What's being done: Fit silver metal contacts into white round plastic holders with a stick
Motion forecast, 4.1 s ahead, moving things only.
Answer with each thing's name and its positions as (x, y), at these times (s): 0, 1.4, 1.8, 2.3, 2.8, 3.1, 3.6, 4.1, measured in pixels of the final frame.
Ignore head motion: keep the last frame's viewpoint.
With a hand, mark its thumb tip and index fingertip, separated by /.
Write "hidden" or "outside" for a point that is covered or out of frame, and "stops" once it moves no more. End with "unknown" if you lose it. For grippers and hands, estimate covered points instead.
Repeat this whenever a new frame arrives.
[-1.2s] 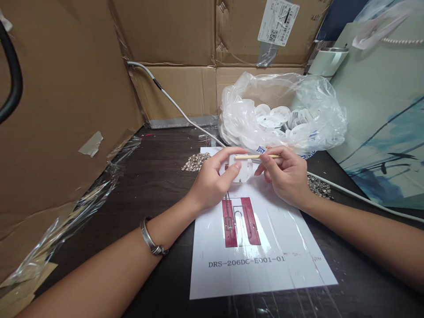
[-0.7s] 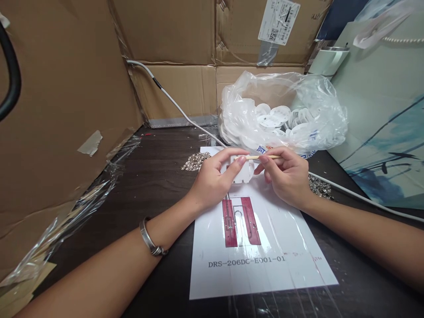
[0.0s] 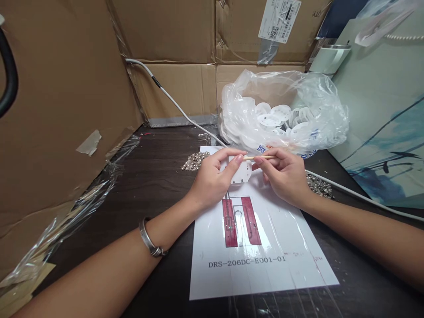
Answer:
white round plastic holder: (240, 171) (246, 157) stops
thin wooden stick: (260, 158) (255, 184) (257, 191) (257, 192) (258, 193) (258, 193) (257, 191) (253, 190)
left hand: (244, 156)/(248, 157) (251, 176)/(240, 143) (251, 173)/(242, 147) (253, 172)/(244, 155) (257, 171)/(241, 159) (257, 171)/(242, 158) (257, 174)/(241, 157) (246, 175)/(245, 141)
right hand: (252, 159)/(258, 163) (254, 163)/(259, 180) (258, 163)/(260, 184) (261, 162)/(261, 187) (264, 160)/(263, 187) (263, 160)/(263, 186) (261, 162)/(261, 187) (255, 168)/(262, 187)

